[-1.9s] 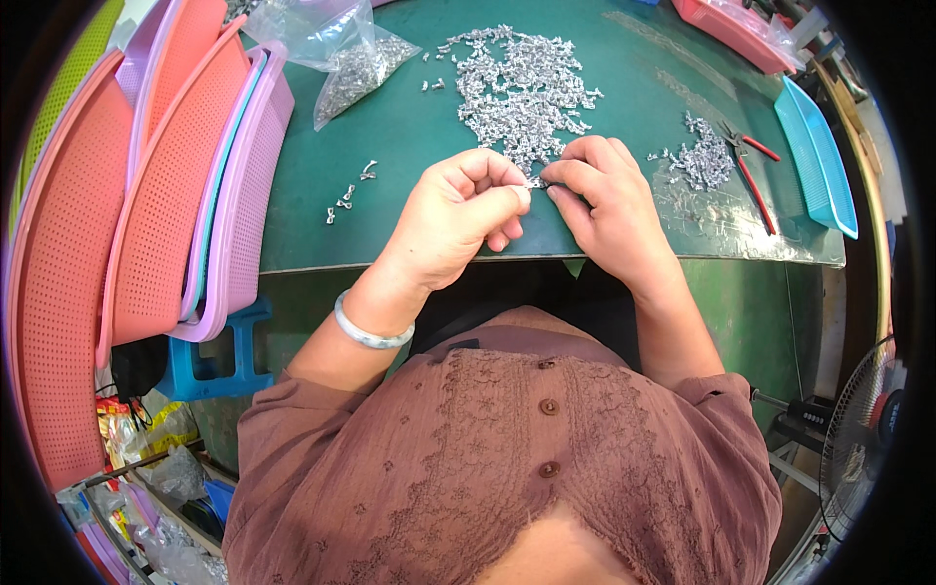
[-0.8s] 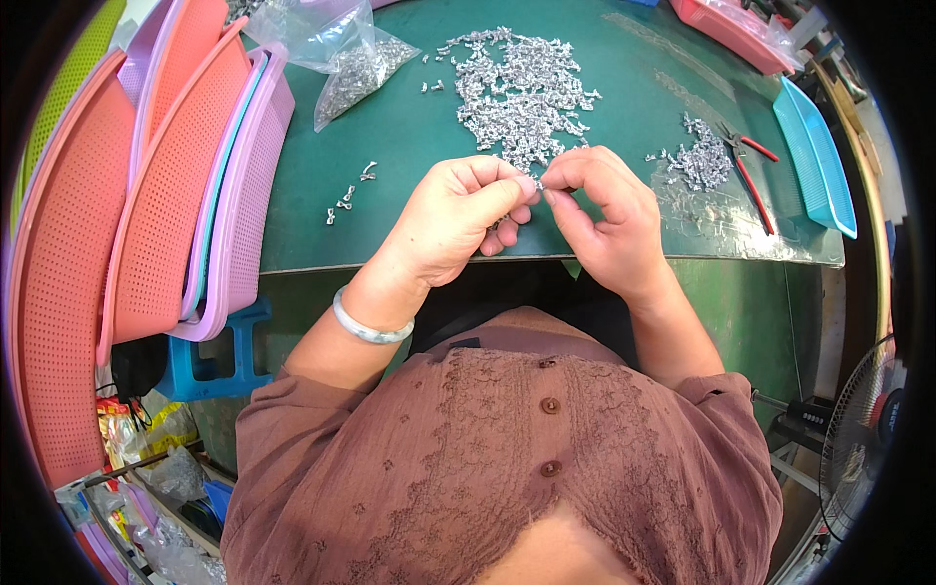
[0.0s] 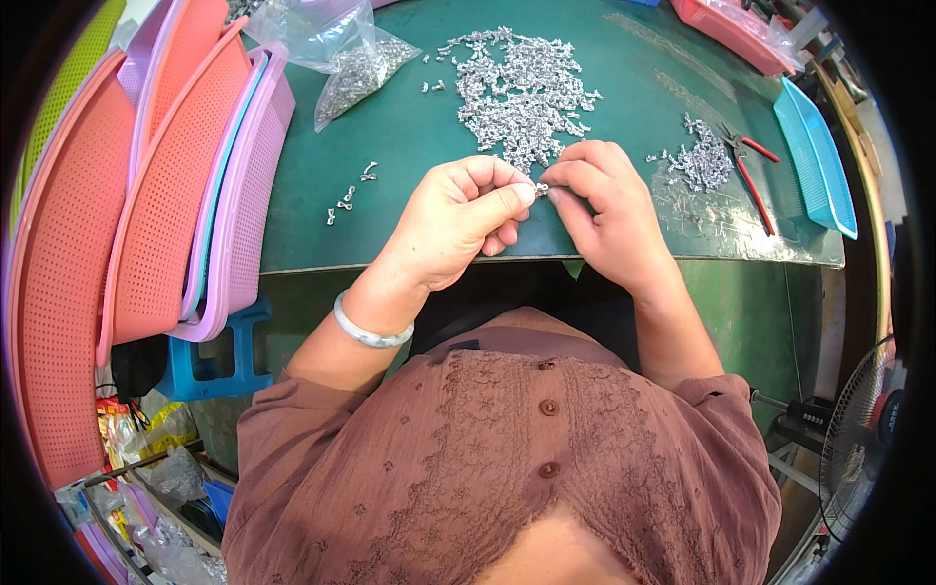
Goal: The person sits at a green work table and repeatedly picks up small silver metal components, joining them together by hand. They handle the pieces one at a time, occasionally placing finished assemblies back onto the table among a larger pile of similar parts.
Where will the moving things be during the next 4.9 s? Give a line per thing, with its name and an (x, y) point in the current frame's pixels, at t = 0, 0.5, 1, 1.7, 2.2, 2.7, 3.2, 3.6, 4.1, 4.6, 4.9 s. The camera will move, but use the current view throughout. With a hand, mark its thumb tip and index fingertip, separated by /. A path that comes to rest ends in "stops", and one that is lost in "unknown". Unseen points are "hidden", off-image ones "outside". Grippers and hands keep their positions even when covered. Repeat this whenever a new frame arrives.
small silver metal part: hidden (563, 181) (554, 184) (541, 188) (538, 193) hidden hidden hidden hidden hidden hidden
left hand: (529, 185)/(529, 195) (519, 182)/(531, 186) (507, 174)/(527, 173) (532, 182)/(536, 190) (530, 191)/(532, 197) (506, 182)/(513, 178) (529, 187)/(533, 195) (532, 193)/(532, 196) (505, 184)/(510, 177) (506, 180)/(517, 174) (530, 183)/(536, 186)
right hand: (557, 193)/(552, 178) (574, 191)/(577, 180) (581, 193)/(583, 182) (557, 195)/(562, 186) (553, 193)/(546, 175) (554, 192)/(556, 187) (551, 195)/(554, 182) (557, 193)/(552, 179) (572, 194)/(557, 181) (562, 193)/(559, 185) (561, 194)/(566, 187)

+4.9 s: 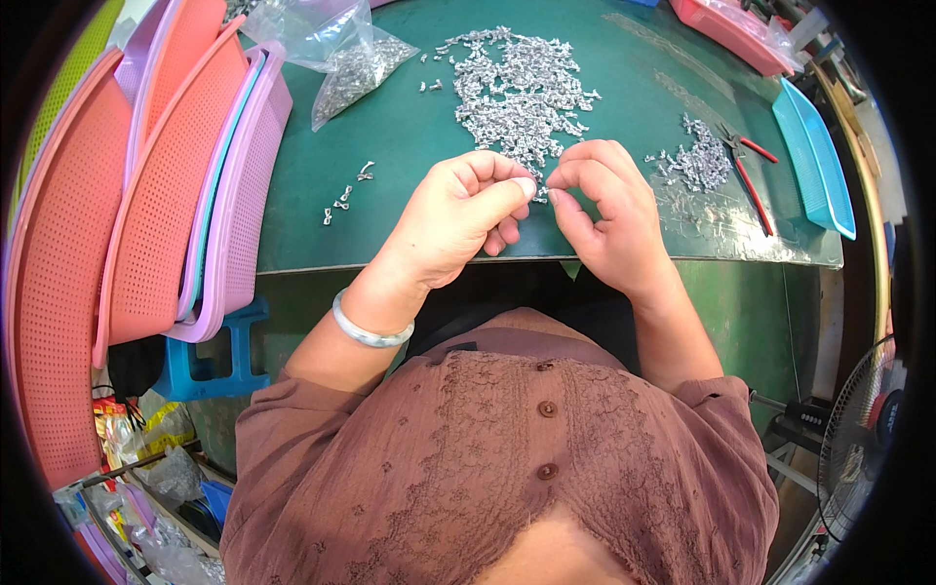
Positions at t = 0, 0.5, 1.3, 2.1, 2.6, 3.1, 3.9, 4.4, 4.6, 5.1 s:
left hand: (527, 183)/(533, 186) (528, 194)/(535, 195) (513, 186)/(520, 180) (529, 194)/(529, 199) (516, 192)/(518, 190) (502, 182)/(515, 176) (523, 183)/(530, 183) (516, 183)/(530, 182) (507, 179)/(521, 175) (510, 180)/(522, 173)
right hand: (559, 194)/(564, 187) (557, 205)/(559, 187) (552, 196)/(552, 183) (551, 200)/(547, 156) (567, 181)/(549, 167) (560, 189)/(558, 180) (570, 183)/(568, 177) (571, 193)/(567, 183) (546, 203)/(543, 188) (548, 195)/(547, 191)

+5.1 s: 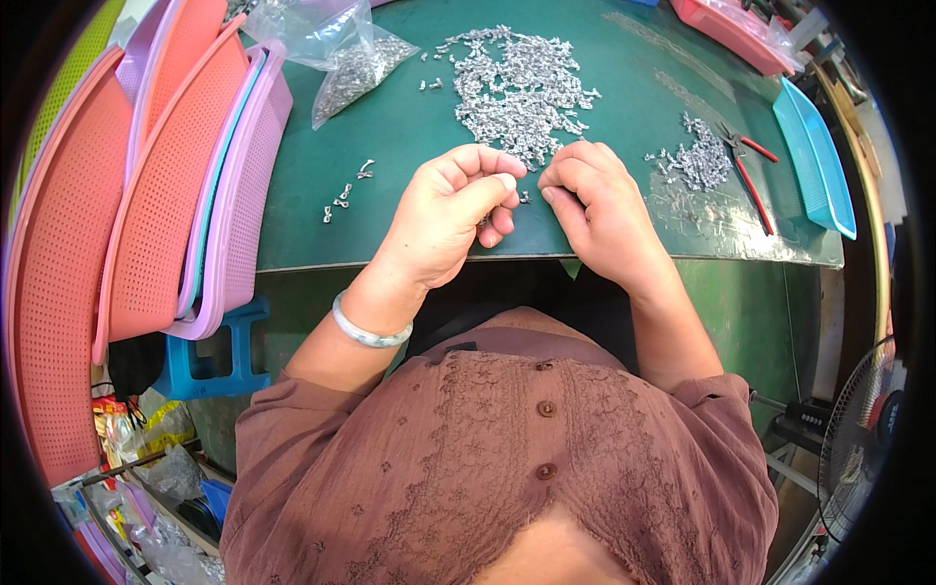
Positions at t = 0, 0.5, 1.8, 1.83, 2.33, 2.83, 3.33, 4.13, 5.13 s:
handful of silver metal parts: (484, 221) (481, 221) (462, 205) (451, 199) (291, 13) hidden hidden hidden hidden
left hand: (509, 179)/(521, 171) (506, 178)/(518, 171) (478, 164)/(495, 160) (468, 159)/(484, 155) outside outside (488, 114)/(499, 96) (481, 208)/(513, 195) (483, 193)/(508, 183)
right hand: (548, 194)/(547, 190) (554, 197)/(550, 190) (665, 182)/(664, 169) (665, 183)/(664, 168) (653, 192)/(659, 168) (647, 192)/(656, 168) (650, 191)/(653, 169) (575, 189)/(573, 172) (578, 185)/(576, 176)

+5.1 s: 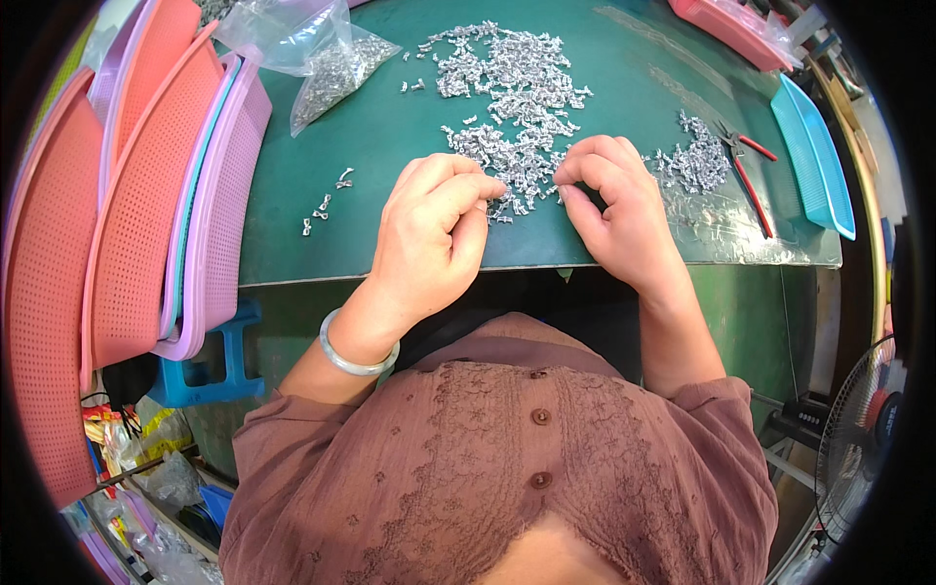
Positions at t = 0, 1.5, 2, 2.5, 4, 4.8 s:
small silver metal part: hidden hidden (577, 200) (567, 208) (559, 209) (543, 213)
left hand: (468, 201)/(494, 190) (523, 225)/(529, 203) (517, 225)/(515, 215) (507, 213)/(485, 234) (519, 205)/(524, 213) (527, 206)/(537, 214)
right hand: (569, 190)/(567, 181) (556, 215)/(562, 206) (588, 212)/(599, 195) (581, 208)/(586, 204) (572, 211)/(572, 200) (559, 219)/(562, 207)

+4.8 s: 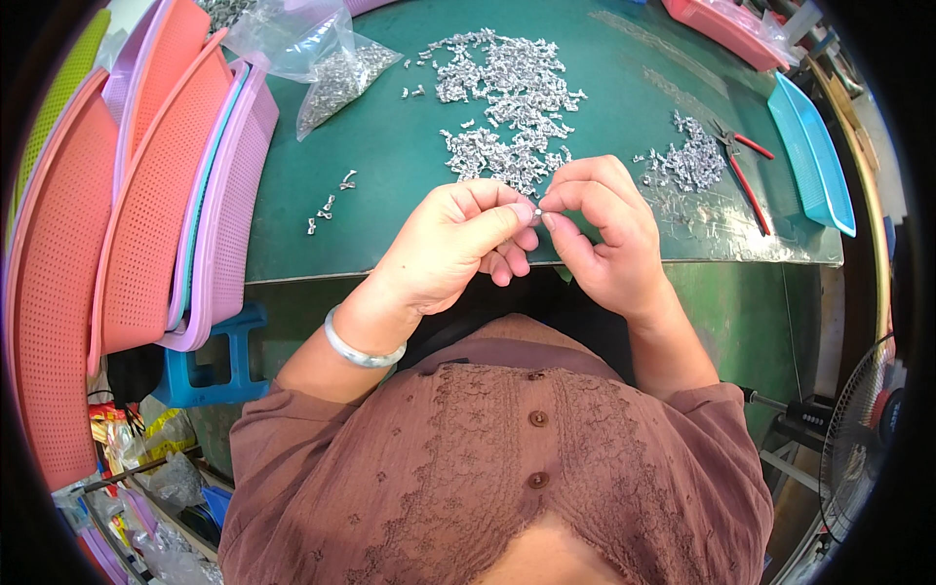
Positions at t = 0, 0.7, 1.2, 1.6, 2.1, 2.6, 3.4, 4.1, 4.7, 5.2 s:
small silver metal part: (537, 212) (499, 207) (496, 223) hidden hidden hidden hidden hidden hidden hidden
small silver metal part: hidden hidden hidden hidden hidden hidden (544, 214) (524, 213) (514, 208) (513, 207)
left hand: (521, 205)/(531, 214) (485, 207)/(492, 204) (488, 211)/(498, 198) (503, 207)/(508, 198) (522, 210)/(526, 220) (514, 216)/(514, 213) (477, 203)/(483, 203) (510, 205)/(516, 211) (499, 197)/(504, 205) (499, 197)/(504, 207)
right hand: (553, 218)/(555, 205) (576, 209)/(569, 197) (563, 207)/(561, 198) (554, 214)/(555, 206) (547, 219)/(552, 211) (542, 226)/(541, 218) (558, 215)/(559, 208) (559, 207)/(546, 196) (555, 218)/(556, 212) (559, 210)/(563, 206)

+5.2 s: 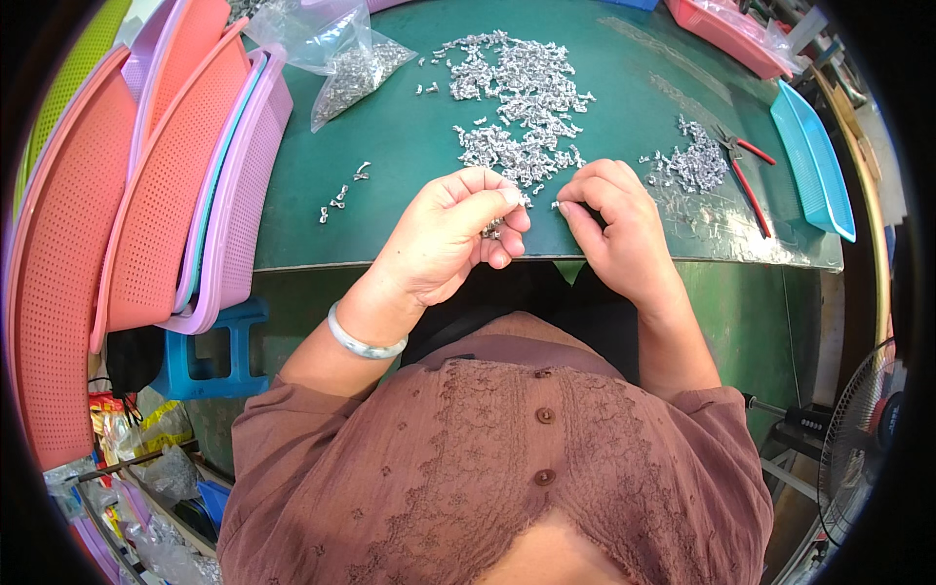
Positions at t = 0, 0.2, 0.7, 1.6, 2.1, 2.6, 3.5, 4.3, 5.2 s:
small silver metal part: hidden hidden hidden (556, 203) (540, 212) (534, 210) (528, 205) hidden hidden
left hand: (510, 191)/(515, 200) (506, 194)/(519, 196) (523, 196)/(529, 206) (508, 205)/(524, 197) (525, 199)/(532, 206) (525, 204)/(528, 207) (513, 196)/(521, 204) (530, 202)/(535, 205) (525, 199)/(536, 200)
right hand: (567, 207)/(571, 202) (568, 202)/(571, 196) (554, 208)/(551, 190) (567, 206)/(568, 197) (552, 216)/(553, 200) (582, 199)/(569, 188) (569, 194)/(572, 189) (566, 200)/(568, 184) (563, 205)/(568, 195)

